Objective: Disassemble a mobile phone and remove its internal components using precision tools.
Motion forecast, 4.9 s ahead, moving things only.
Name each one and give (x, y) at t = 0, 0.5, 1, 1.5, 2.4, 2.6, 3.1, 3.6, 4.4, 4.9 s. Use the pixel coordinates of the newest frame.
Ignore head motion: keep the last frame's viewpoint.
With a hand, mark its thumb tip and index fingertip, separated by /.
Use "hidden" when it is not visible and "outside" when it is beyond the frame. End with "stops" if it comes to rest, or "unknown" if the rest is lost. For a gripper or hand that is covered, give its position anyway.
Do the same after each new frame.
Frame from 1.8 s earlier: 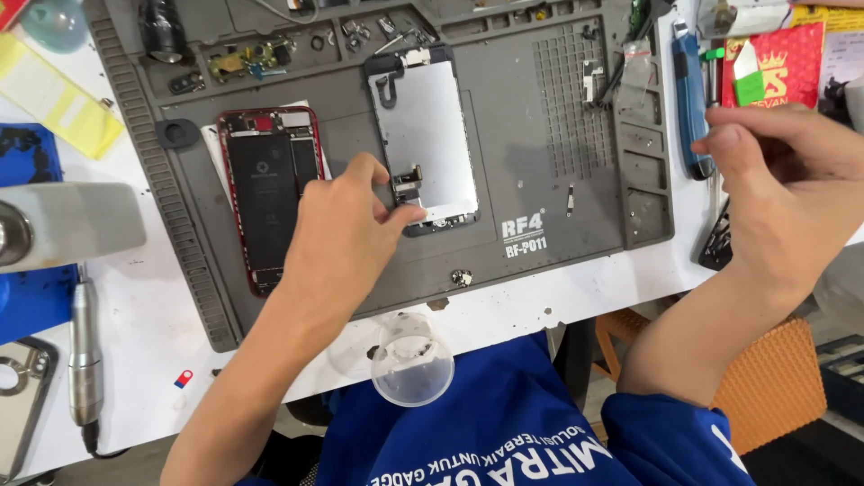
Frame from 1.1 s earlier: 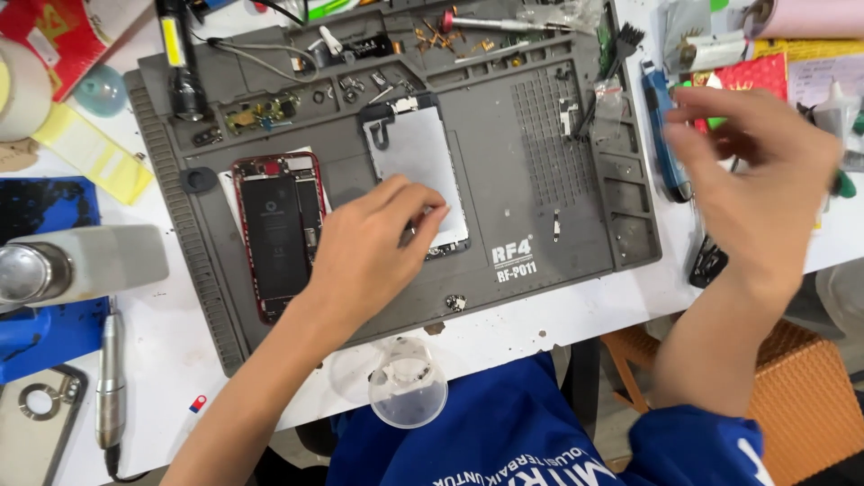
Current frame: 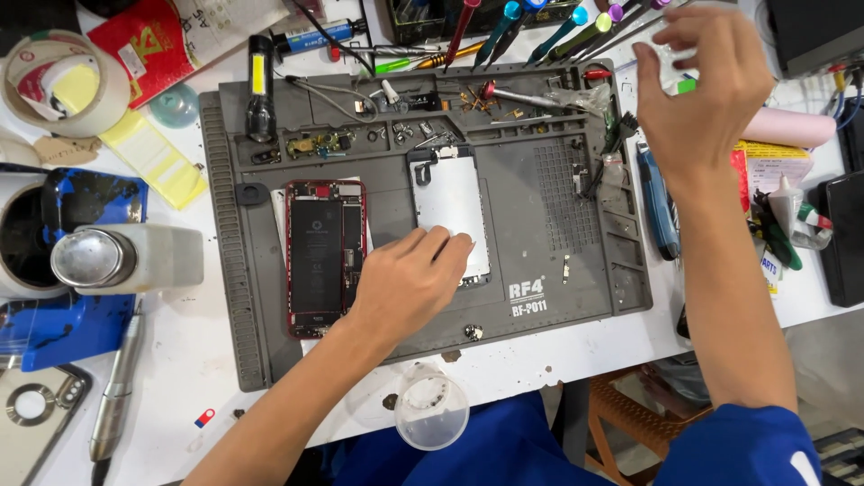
green-capped precision screwdriver: (671, 200) (671, 200) (671, 200) (671, 200) (662, 151) (750, 183) (664, 295) (673, 269) (568, 241) (561, 243)
left hand: (441, 234)/(448, 265) (451, 236)/(452, 262) (454, 238)/(454, 262) (471, 245)/(466, 252) (472, 237)/(462, 249) (474, 268)/(472, 274) (507, 327)/(494, 319) (479, 249)/(479, 256) (457, 270)/(469, 281) (450, 267)/(461, 280)
right hand: (645, 31)/(663, 41) (637, 35)/(636, 28) (634, 59)/(634, 55) (551, 244)/(547, 239) (660, 167)/(665, 166) (800, 182)/(782, 177) (673, 299)/(718, 301) (633, 253)/(744, 268) (533, 241)/(643, 222) (529, 251)/(645, 232)

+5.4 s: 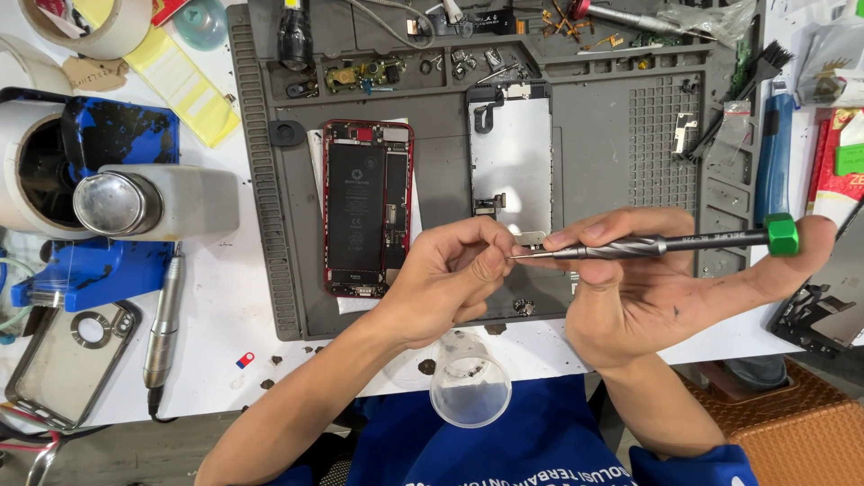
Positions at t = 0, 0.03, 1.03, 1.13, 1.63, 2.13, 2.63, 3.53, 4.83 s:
green-capped precision screwdriver: (659, 246) (659, 246) (647, 232) (647, 227) (645, 221) (651, 211) (604, 245) (533, 272) (556, 281)
left hand: (501, 252)/(514, 262) (501, 252)/(514, 262) (498, 252)/(513, 266) (496, 256)/(511, 269) (504, 254)/(518, 265) (502, 258)/(520, 264) (459, 243)/(477, 245) (455, 261)/(484, 240) (548, 300)/(552, 309)
right hand: (605, 238)/(802, 238) (606, 238)/(802, 240) (608, 238)/(793, 225) (611, 226)/(797, 210) (607, 236)/(789, 193) (621, 208)/(781, 182) (581, 237)/(664, 234) (544, 276)/(568, 281) (526, 277)/(541, 288)

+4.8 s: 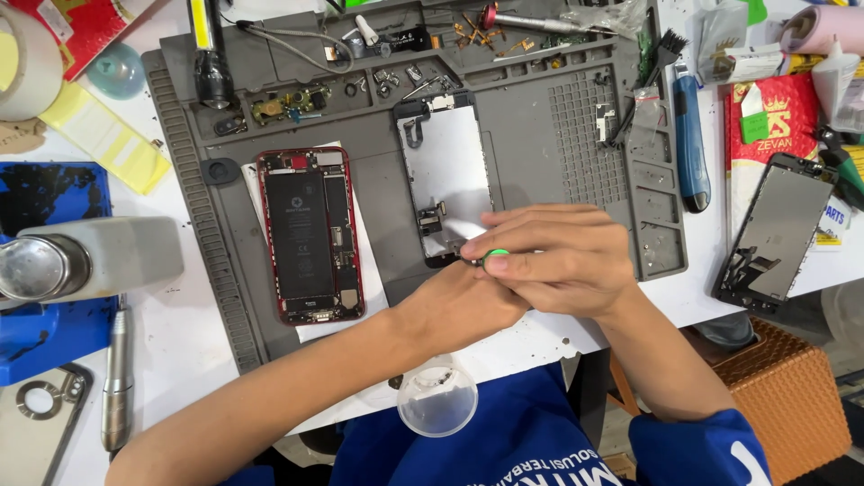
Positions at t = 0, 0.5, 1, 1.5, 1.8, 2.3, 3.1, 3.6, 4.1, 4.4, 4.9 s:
green-capped precision screwdriver: (486, 259) (489, 251) (527, 220) (597, 242) (595, 252) (586, 242) (803, 278) (740, 275) (740, 261) (736, 262) (732, 255)
left hand: (512, 287)/(517, 295) (523, 285)/(520, 291) (404, 258)/(412, 285) (462, 264)/(470, 263) (458, 271)/(471, 268) (460, 267)/(469, 267) (477, 282)/(480, 277) (492, 261)/(511, 273) (480, 270)/(510, 265) (492, 286)/(502, 295) (481, 287)/(541, 287)
right hand: (472, 263)/(482, 271) (476, 261)/(490, 255) (499, 236)/(554, 175) (565, 244)/(724, 226) (560, 267)/(713, 236) (551, 249)/(699, 223) (749, 274)/outside (708, 276)/(853, 303) (714, 257)/(856, 290) (707, 258)/(847, 286) (710, 245)/(846, 275)

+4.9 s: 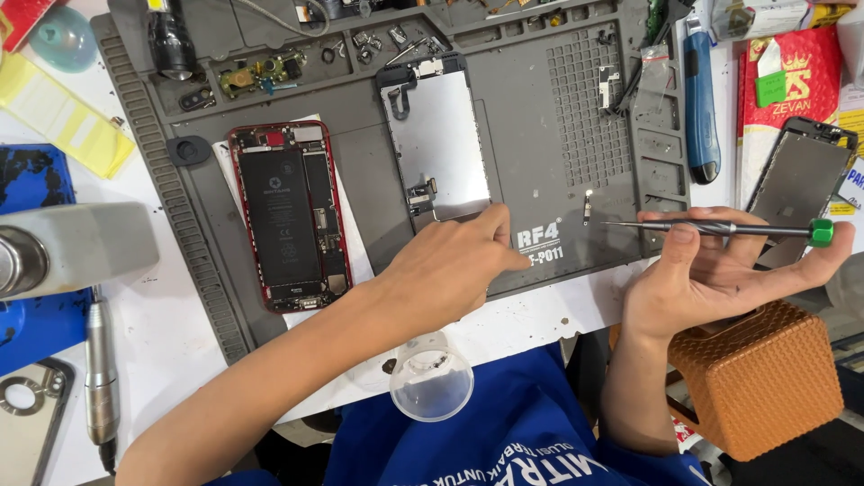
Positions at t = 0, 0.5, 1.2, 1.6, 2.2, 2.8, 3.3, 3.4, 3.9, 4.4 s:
green-capped precision screwdriver: (720, 228) (688, 238) (505, 242) (508, 239) (472, 261) (494, 239) (494, 233) (492, 231) (488, 231) (494, 236)
small round black and silver part: (468, 287) (468, 287) (468, 287) (468, 287) (468, 287) (468, 287) (487, 283) (484, 278) hidden hidden
left hand: (458, 268)/(522, 266) (442, 231)/(468, 224) (400, 249)/(424, 241) (400, 246)/(422, 242) (384, 253)/(412, 251) (420, 247)/(434, 254) (450, 286)/(464, 289) (453, 282)/(466, 288) (433, 282)/(458, 277) (445, 385)/(448, 364)
right hand: (697, 218)/(840, 248) (651, 227)/(805, 259) (483, 246)/(551, 237) (487, 244)/(562, 227) (478, 310)/(516, 280) (502, 254)/(549, 247) (511, 237)/(545, 231) (515, 229)/(547, 225) (511, 223)/(541, 218) (499, 223)/(533, 235)

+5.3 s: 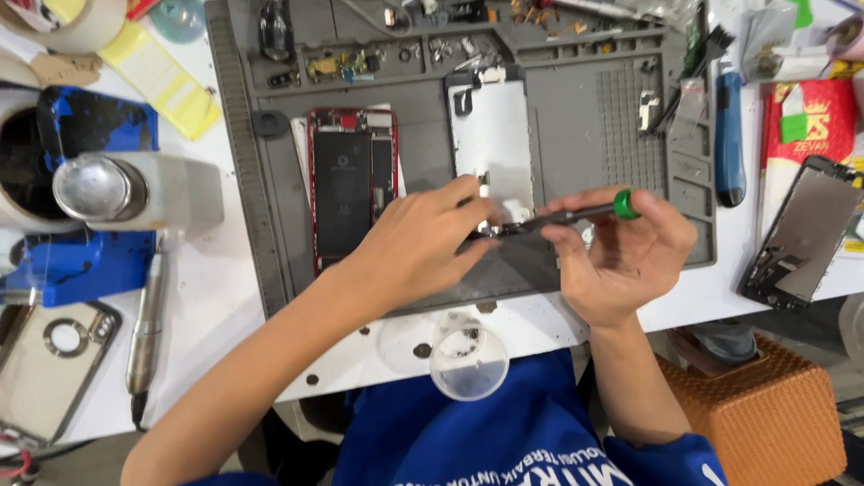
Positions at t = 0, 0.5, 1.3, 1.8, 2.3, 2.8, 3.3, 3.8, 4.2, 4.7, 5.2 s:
green-capped precision screwdriver: (564, 217) (757, 233) (726, 242) (751, 254) (674, 252) (650, 229) (580, 286) (549, 271) (538, 264) (529, 281) (525, 293)
small narrow metal bracket: (616, 224) (616, 224) (616, 224) (616, 224) (616, 224) (604, 233) (551, 242) (489, 253) stops
left hand: (486, 242)/(489, 222) (529, 265)/(529, 252) (517, 270)/(526, 273) (467, 239)/(459, 240) (476, 272)/(455, 249) (464, 259)/(459, 247) (455, 252)/(453, 255) (448, 256)/(454, 264) (448, 256)/(458, 261) (450, 259)/(465, 256) (444, 256)/(461, 254)
right hand: (553, 224)/(642, 188) (738, 234)/outside (720, 240)/(829, 250) (750, 262)/(861, 277) (637, 238)/(645, 222) (609, 243)/(616, 237) (578, 240)/(574, 243) (506, 246)/(502, 256) (505, 244)/(502, 259) (518, 247)/(509, 253) (516, 256)/(510, 257)

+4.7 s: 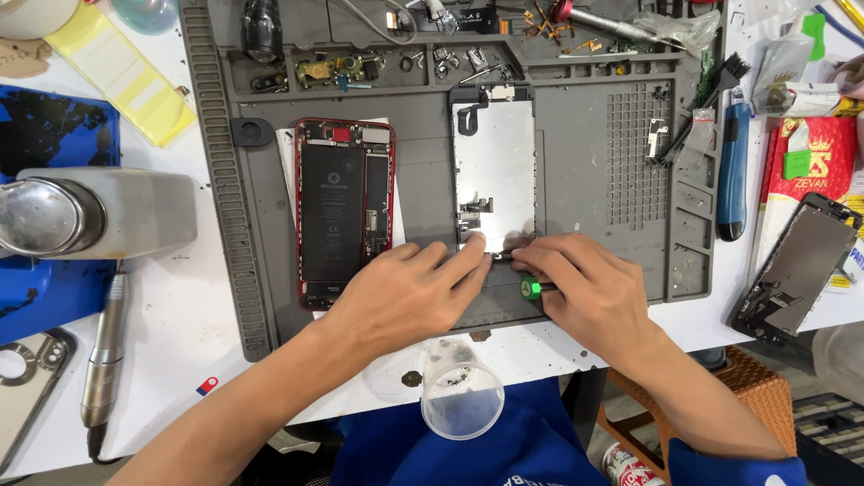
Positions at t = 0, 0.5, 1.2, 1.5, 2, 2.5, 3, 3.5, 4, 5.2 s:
green-capped precision screwdriver: (539, 288) (533, 300) (533, 291) (527, 291) (787, 270) (751, 272) (758, 290) (663, 316) (656, 315) (609, 254)
left hand: (461, 264)/(477, 260) (455, 260)/(472, 259) (444, 263)/(471, 264) (447, 260)/(474, 262) (459, 254)/(478, 254) (464, 247)/(483, 254) (458, 245)/(489, 253) (461, 242)/(490, 250) (463, 238)/(490, 249) (500, 271)/(509, 269)
right hand: (528, 253)/(520, 258) (526, 261)/(520, 263) (537, 268)/(519, 263) (538, 273)/(517, 262) (776, 267)/outside (718, 259)/(849, 285) (716, 270)/outside (635, 299)/(736, 331) (629, 300)/(733, 328) (590, 259)/(697, 226)

